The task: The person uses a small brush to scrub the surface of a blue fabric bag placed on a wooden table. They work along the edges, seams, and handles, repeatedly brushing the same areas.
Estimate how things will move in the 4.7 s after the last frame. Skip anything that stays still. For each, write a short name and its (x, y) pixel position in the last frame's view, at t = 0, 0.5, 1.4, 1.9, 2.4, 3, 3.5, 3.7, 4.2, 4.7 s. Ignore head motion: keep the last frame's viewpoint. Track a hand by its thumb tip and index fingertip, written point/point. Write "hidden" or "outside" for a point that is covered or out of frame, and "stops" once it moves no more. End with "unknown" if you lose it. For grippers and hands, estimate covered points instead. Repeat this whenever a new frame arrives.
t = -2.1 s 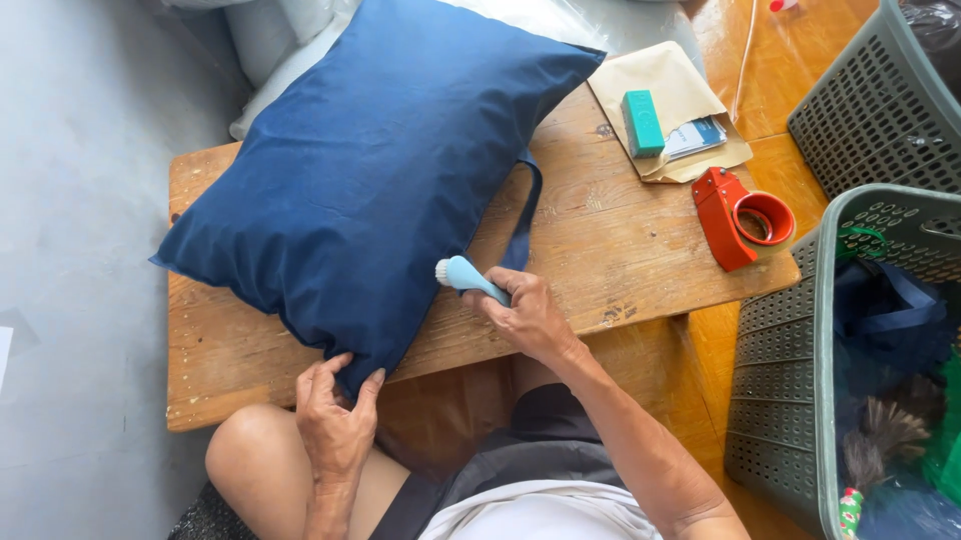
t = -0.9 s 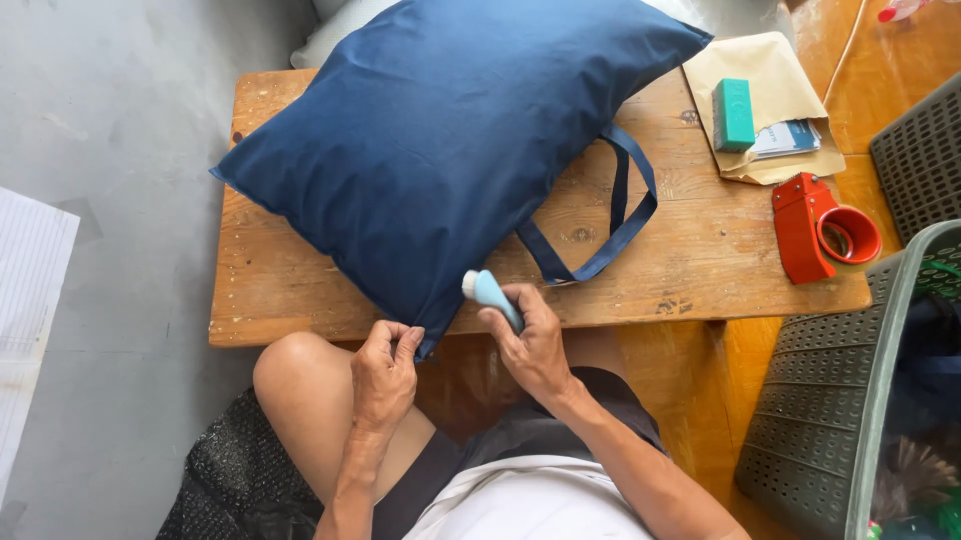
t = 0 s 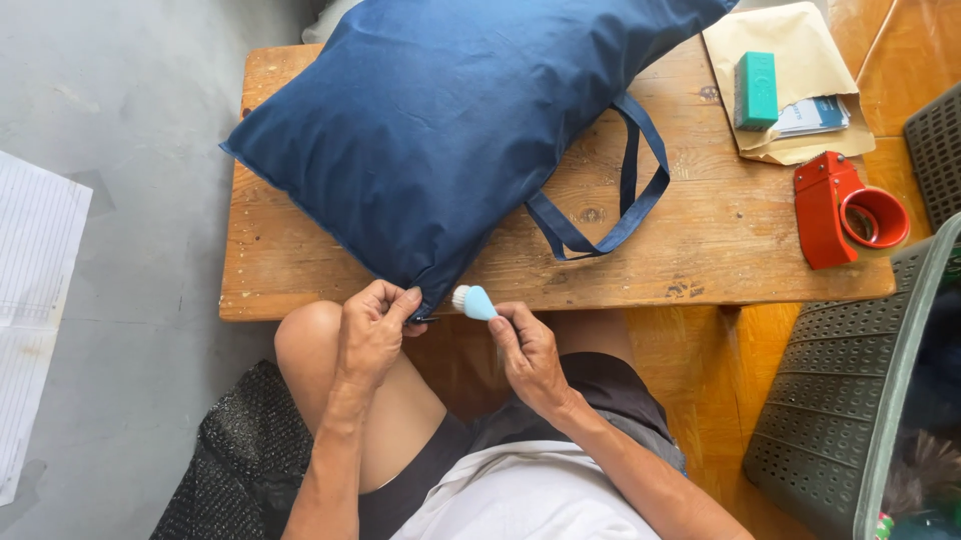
blue fabric bag with handles: (473, 117) (472, 109) (468, 103) (470, 102) (479, 94) (484, 90) (485, 79) (482, 81) (484, 82) (476, 79)
small light blue brush: (476, 303) (435, 308) (431, 312) (470, 261) (523, 238) (490, 217) (519, 198) (568, 205) (534, 139) (524, 138)
left hand: (414, 289)/(413, 303) (414, 279)/(412, 295) (411, 278)/(409, 292) (407, 279)/(405, 295) (500, 243)/(455, 221) (460, 186)/(442, 202) (455, 179)/(442, 198) (461, 185)/(447, 203) (477, 194)/(489, 200) (489, 147)/(493, 147)
right hand: (497, 318)/(484, 323) (452, 319)/(447, 321) (446, 329)/(447, 327) (484, 273)/(482, 278) (530, 258)/(523, 267) (498, 234)/(497, 240) (529, 213)/(530, 220) (576, 225)/(562, 237) (539, 161)/(535, 161) (530, 159)/(515, 162)

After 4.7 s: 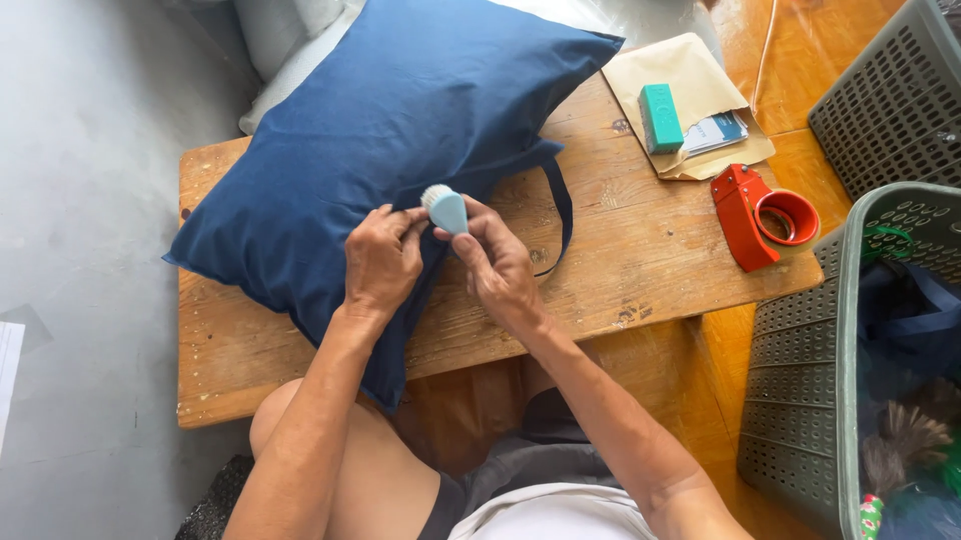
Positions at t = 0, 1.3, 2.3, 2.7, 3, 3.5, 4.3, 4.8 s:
blue fabric bag with handles: (390, 168) (381, 144) (364, 139) (370, 140) (368, 139) (370, 145) stops
small light blue brush: (447, 212) (393, 230) (413, 191) (395, 224) (418, 197) (441, 208) (418, 220) (425, 200)
left hand: (422, 219)/(426, 218) (364, 171)/(360, 159) (364, 172)/(361, 160) (362, 171)/(359, 161) (366, 171)/(361, 160) (379, 177)/(374, 164) stops
right hand: (456, 231)/(444, 234) (410, 243)/(410, 253) (427, 206)/(431, 212) (409, 237)/(412, 245) (429, 210)/(430, 228) (454, 220)/(455, 236) (426, 213)/(440, 229) (439, 196)/(449, 213)

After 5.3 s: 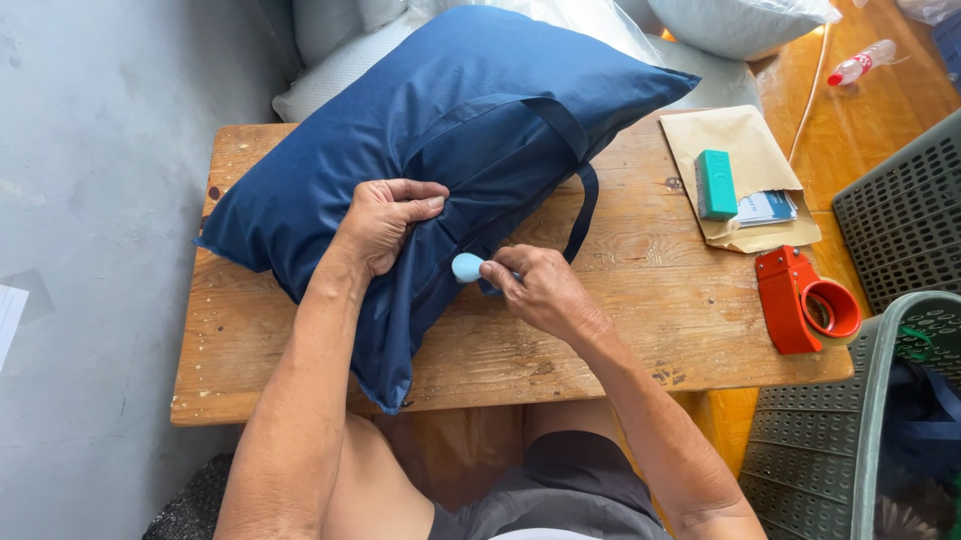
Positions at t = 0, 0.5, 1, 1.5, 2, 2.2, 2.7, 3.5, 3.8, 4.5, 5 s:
blue fabric bag with handles: (438, 168) (435, 163) (436, 168) (438, 174) (452, 203) (452, 200) (453, 193) (455, 196) (465, 193) (450, 185) (444, 186)
small light blue brush: (470, 268) (411, 323) (520, 200) (487, 260) (533, 278) (491, 272) (457, 268) (454, 251) (467, 243) (499, 227) (560, 194)
left hand: (441, 201)/(437, 189) (436, 200)/(432, 186) (436, 200)/(430, 186) (472, 222)/(459, 209) (431, 232)/(467, 225) (430, 227)/(467, 203) (436, 229)/(460, 192) (455, 223)/(421, 185) (565, 193)/(513, 127) (543, 150)/(506, 155) (542, 143)/(507, 161)
right hand: (485, 261)/(490, 278) (432, 326)/(436, 334) (532, 216)/(526, 228) (485, 281)/(481, 295) (539, 300)/(529, 313) (495, 294)/(495, 299) (462, 284)/(471, 302) (456, 265)/(466, 285) (461, 263)/(463, 285) (505, 240)/(514, 258) (574, 210)/(567, 223)

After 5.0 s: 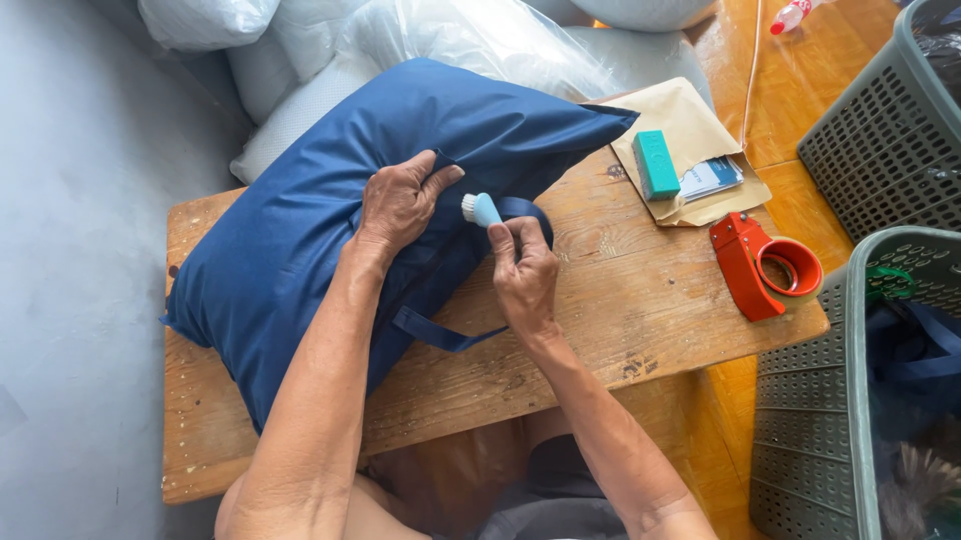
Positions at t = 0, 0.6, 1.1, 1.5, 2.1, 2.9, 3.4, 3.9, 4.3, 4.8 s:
small light blue brush: (482, 212) (502, 204) (459, 240) (408, 298) (484, 224) (491, 229) (509, 214) (493, 217) (544, 159) (549, 157)
left hand: (458, 165)/(431, 188) (451, 157)/(432, 188) (452, 157)/(433, 187) (450, 152)/(430, 187) (457, 161)/(434, 196) (460, 167)/(436, 200) (462, 166)/(436, 200) (457, 172)/(436, 209) (428, 170)/(419, 205) (438, 172)/(423, 205)
right hand: (498, 224)/(497, 237) (512, 211)/(509, 195) (461, 253)/(456, 233) (413, 308)/(403, 288) (495, 241)/(486, 220) (503, 232)/(492, 220) (519, 224)/(509, 209) (502, 230)/(497, 204) (554, 178)/(559, 151) (557, 176)/(563, 150)

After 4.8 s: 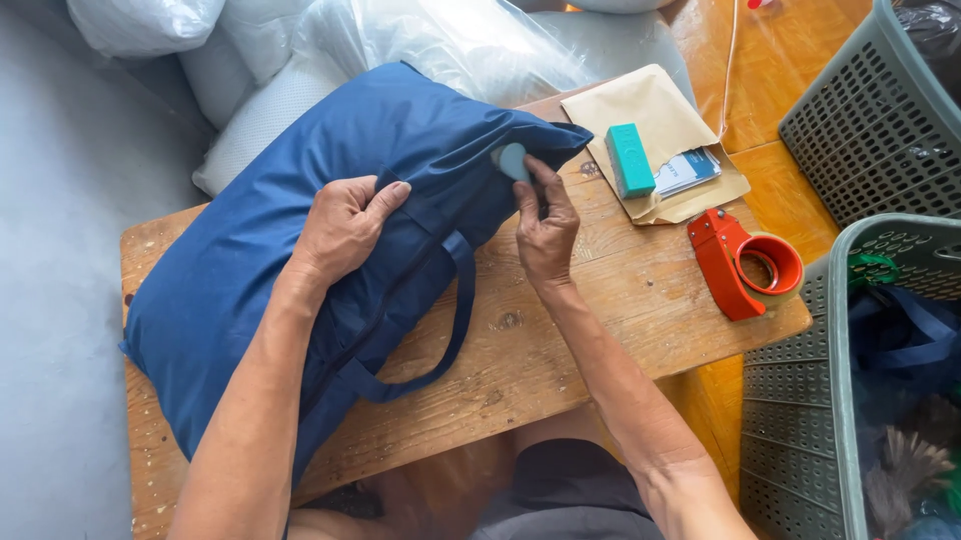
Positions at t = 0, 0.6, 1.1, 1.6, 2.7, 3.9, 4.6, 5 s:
small light blue brush: (514, 162) (493, 182) (526, 155) (585, 125) (571, 147) (469, 232) (451, 253) (468, 212)
left hand: (397, 184)/(384, 219) (475, 136)/(458, 156) (474, 135)/(459, 156) (462, 137)/(453, 160) (460, 138)/(453, 162) (469, 133)/(448, 167) stops
right hand: (523, 181)/(528, 154) (499, 201)/(501, 173) (529, 173)/(534, 148) (590, 146)/(601, 116) (579, 175)/(589, 148) (487, 240)/(472, 225) (467, 256)/(454, 242) (483, 217)/(475, 200)

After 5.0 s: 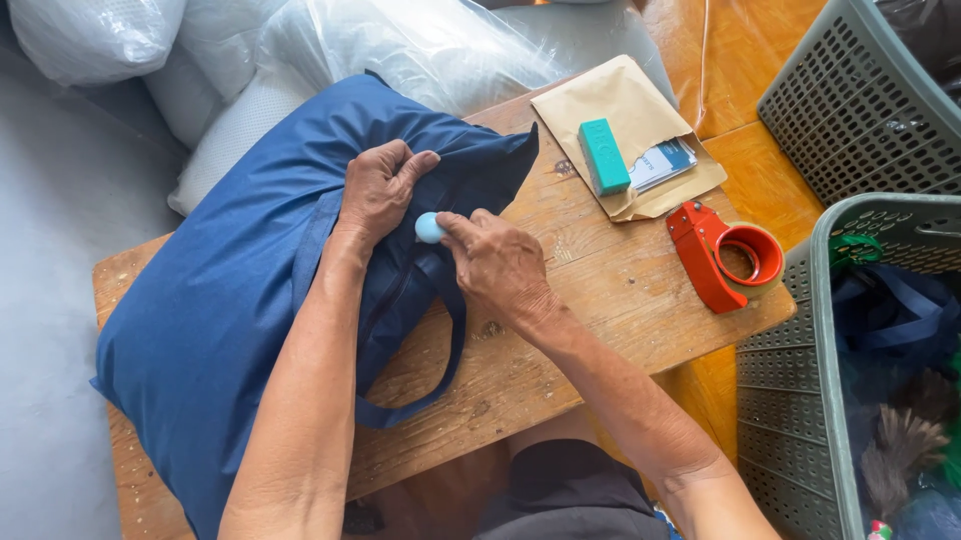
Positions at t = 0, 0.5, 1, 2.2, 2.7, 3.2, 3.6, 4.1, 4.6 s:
blue fabric bag with handles: (303, 273) (313, 275) (294, 300) (341, 291) (338, 278) (343, 283) (334, 295) (317, 303) (312, 312)
small light blue brush: (431, 228) (511, 304) (511, 185) (538, 311) (446, 281) (410, 417) (344, 458) (331, 443) (368, 521)
left hand: (432, 147)/(418, 176) (476, 262)/(437, 208) (320, 455)/(262, 407) (302, 470)/(289, 473) (221, 392)/(253, 401) (361, 468)/(362, 461) (383, 487)/(385, 477) (381, 487)/(385, 474) (386, 501)/(382, 483)
right hand: (446, 232)/(437, 215) (517, 335)/(487, 286) (505, 203)/(528, 203) (517, 313)/(540, 316) (452, 283)/(448, 240) (419, 433)/(414, 389) (359, 462)/(346, 455) (350, 449)/(331, 440) (383, 523)/(366, 513)

